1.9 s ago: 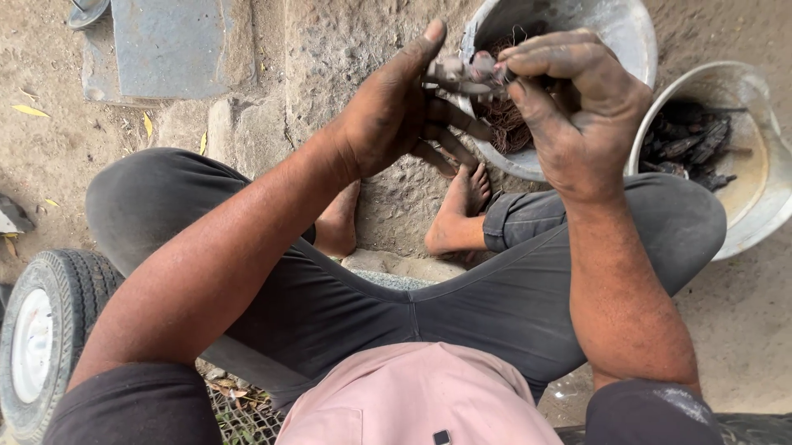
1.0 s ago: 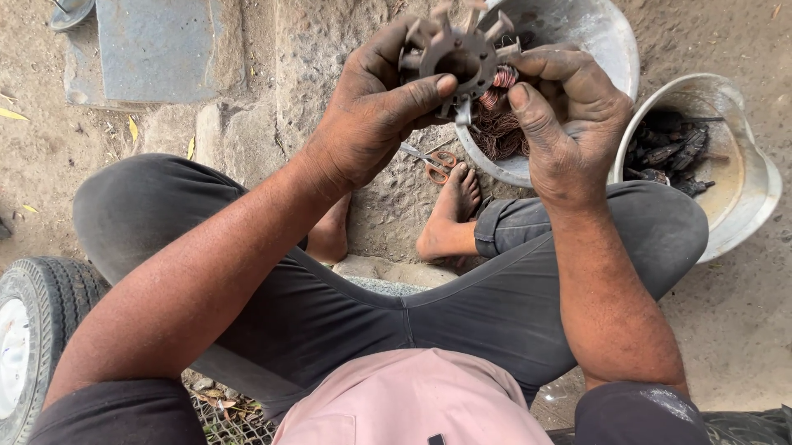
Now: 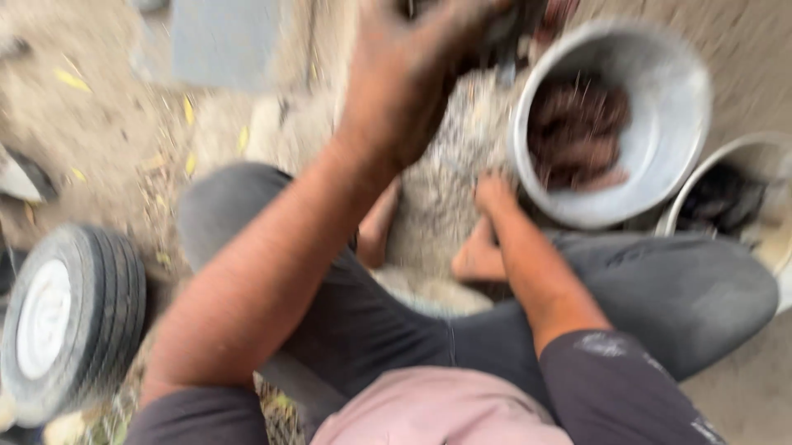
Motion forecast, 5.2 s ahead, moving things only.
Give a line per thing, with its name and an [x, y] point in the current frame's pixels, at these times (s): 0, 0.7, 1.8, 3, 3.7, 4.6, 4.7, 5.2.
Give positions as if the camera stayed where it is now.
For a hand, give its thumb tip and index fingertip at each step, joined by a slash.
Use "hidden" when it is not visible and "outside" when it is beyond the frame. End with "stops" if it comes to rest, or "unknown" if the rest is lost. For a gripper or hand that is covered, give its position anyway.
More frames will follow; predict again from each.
spoked metal stator with copper coils: hidden outside [596, 112] [618, 139] [613, 157] [633, 158] [639, 157] [627, 151]
orange-handled scissors: [486, 186] [462, 146] outside outside outside outside outside outside
right hand: [470, 181]/[479, 155] [456, 146]/[454, 144] [754, 194]/[750, 147] [720, 159]/[705, 149] [722, 164]/[691, 169] [734, 154]/[707, 159] [733, 157]/[705, 165] [714, 158]/[680, 174]

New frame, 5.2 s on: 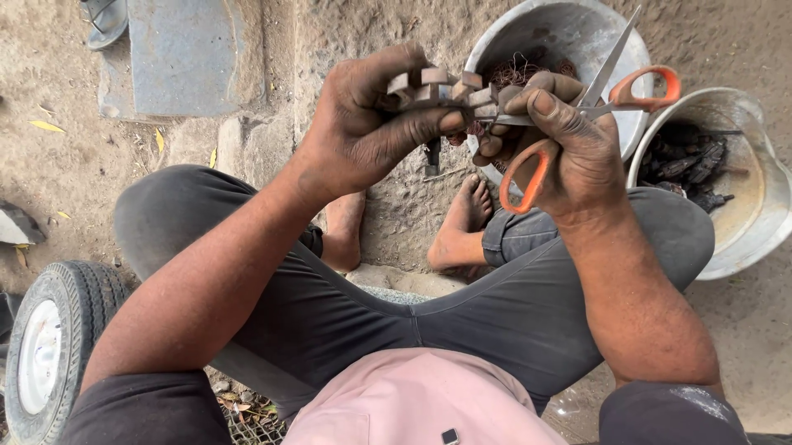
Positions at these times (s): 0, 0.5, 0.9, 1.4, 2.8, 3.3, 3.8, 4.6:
spoked metal stator with copper coils: [441, 99] [433, 94] [428, 76] [416, 88] [460, 72] [447, 85] [463, 139] [442, 90]
orange-handled scissors: [577, 115] [583, 123] [561, 144] [509, 191] [595, 128] [556, 101] [532, 105] [588, 81]
left hand: [452, 123]/[448, 87] [431, 75]/[430, 61] [416, 55]/[424, 52] [404, 68]/[407, 68] [473, 96]/[458, 79] [435, 63]/[442, 60] [461, 115]/[474, 102] [453, 92]/[458, 77]
right hand: [547, 97]/[524, 118] [550, 105]/[530, 106] [518, 111]/[508, 83] [463, 123]/[473, 94] [561, 93]/[535, 119] [562, 85]/[497, 128] [533, 78]/[454, 113] [551, 80]/[542, 77]

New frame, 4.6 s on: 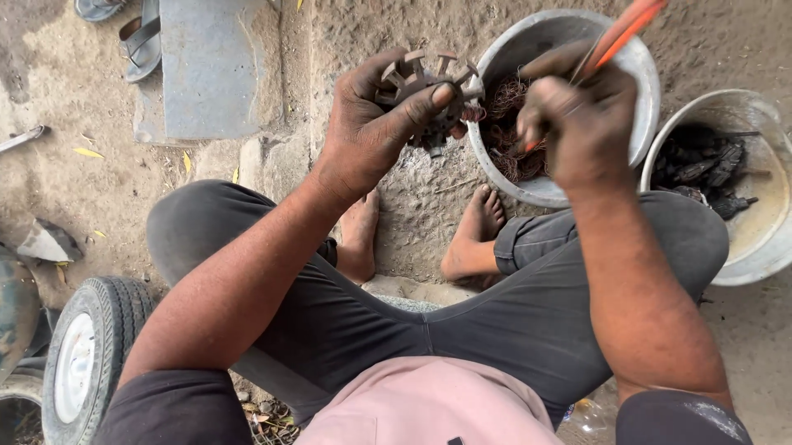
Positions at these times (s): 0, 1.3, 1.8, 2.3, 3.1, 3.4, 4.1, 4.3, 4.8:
spoked metal stator with copper coils: [429, 99] [416, 74] [433, 79] [434, 86] [431, 71] [433, 80] [428, 81] [425, 79] [441, 88]
orange-handled scissors: [572, 84] [601, 76] [608, 73] [585, 63] [532, 114] [572, 104] [561, 113] [564, 120] [541, 121]
left hand: [440, 100]/[445, 86] [411, 56]/[416, 55] [434, 73]/[433, 64] [436, 78]/[434, 60] [439, 65]/[431, 57] [440, 72]/[429, 68] [434, 71]/[425, 68] [431, 66]/[420, 59] [448, 79]/[437, 74]
right hand: [536, 85]/[528, 83] [572, 71]/[574, 46] [565, 77]/[563, 67] [566, 62]/[557, 53] [530, 125]/[522, 123] [524, 84]/[525, 71] [512, 99]/[514, 104] [514, 105]/[517, 110] [501, 115]/[490, 106]

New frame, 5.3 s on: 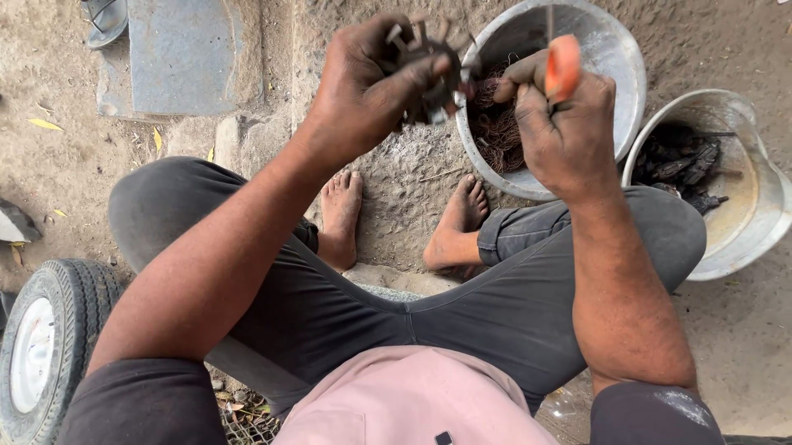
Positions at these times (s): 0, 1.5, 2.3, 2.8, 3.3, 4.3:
spoked metal stator with copper coils: [431, 72] [432, 82] [444, 93] [440, 98] [420, 72] [436, 89]
orange-handled scissors: [551, 99] [538, 116] [541, 131] [536, 122] [639, 84] [576, 117]
left hand: [441, 58]/[430, 56] [435, 72]/[429, 70] [445, 89]/[454, 55] [438, 79]/[443, 77] [413, 48]/[421, 42] [424, 54]/[437, 77]
right hand: [522, 88]/[500, 96] [481, 105]/[491, 109] [485, 125]/[489, 106] [481, 121]/[481, 114] [622, 53]/[573, 68] [553, 102]/[538, 104]

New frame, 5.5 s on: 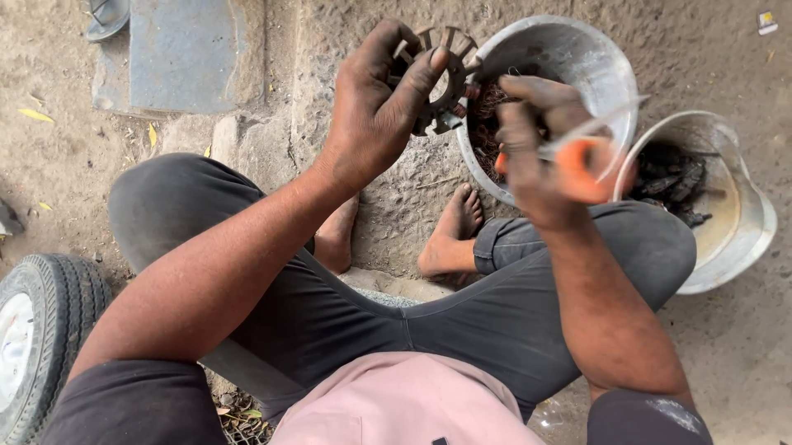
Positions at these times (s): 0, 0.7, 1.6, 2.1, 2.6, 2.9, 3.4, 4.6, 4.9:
spoked metal stator with copper coils: [433, 80] [448, 94] [438, 102] [445, 105] [443, 87] [459, 97] [443, 95] [417, 72] [448, 76]
orange-handled scissors: [554, 148] [537, 124] [515, 110] [519, 127] [525, 132] [542, 143] [537, 128] [521, 135] [537, 143]
left hand: [437, 60]/[425, 59] [452, 75]/[435, 77] [444, 76]/[437, 84] [448, 82]/[445, 72] [453, 71]/[430, 71] [468, 89]/[438, 71] [455, 90]/[430, 73] [420, 54]/[410, 39] [457, 57]/[439, 38]
right hand: [511, 106]/[516, 88] [490, 105]/[499, 106] [483, 114]/[481, 105] [484, 124]/[480, 105] [488, 131]/[494, 131] [506, 134]/[510, 134] [506, 115]/[507, 112] [488, 129]/[487, 135] [515, 133]/[515, 137]

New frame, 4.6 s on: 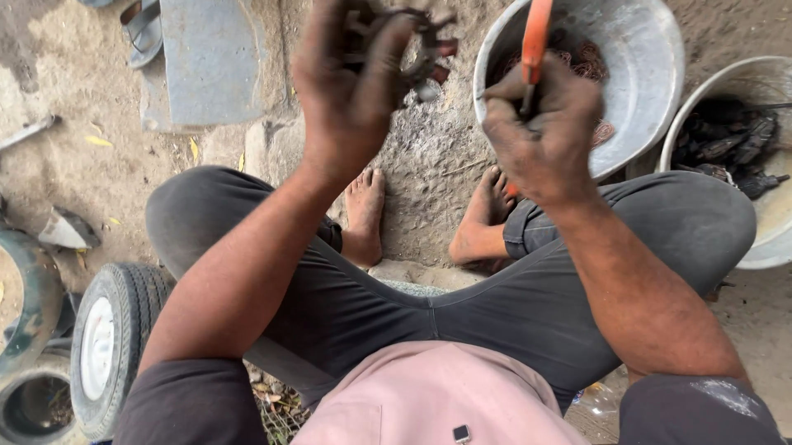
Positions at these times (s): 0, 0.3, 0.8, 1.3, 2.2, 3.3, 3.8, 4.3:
spoked metal stator with copper coils: [402, 47] [435, 46] [438, 61] [439, 66] [441, 85] [460, 106] [458, 111] [454, 101]
orange-handled scissors: [528, 101] [543, 108] [589, 99] [597, 89] [634, 99] [658, 106] [638, 113] [624, 124]
left hand: [403, 28]/[392, 13] [443, 25]/[420, 7] [442, 70]/[434, 28] [438, 62]/[438, 24] [447, 72]/[440, 53] [460, 78]/[468, 70] [465, 88]/[462, 78] [453, 74]/[464, 55]
right hand: [491, 99]/[490, 105] [519, 99]/[518, 103] [537, 83]/[531, 57] [546, 68]/[534, 49] [565, 79]/[567, 70] [574, 88]/[596, 88] [557, 99]/[577, 103] [549, 98]/[565, 104]

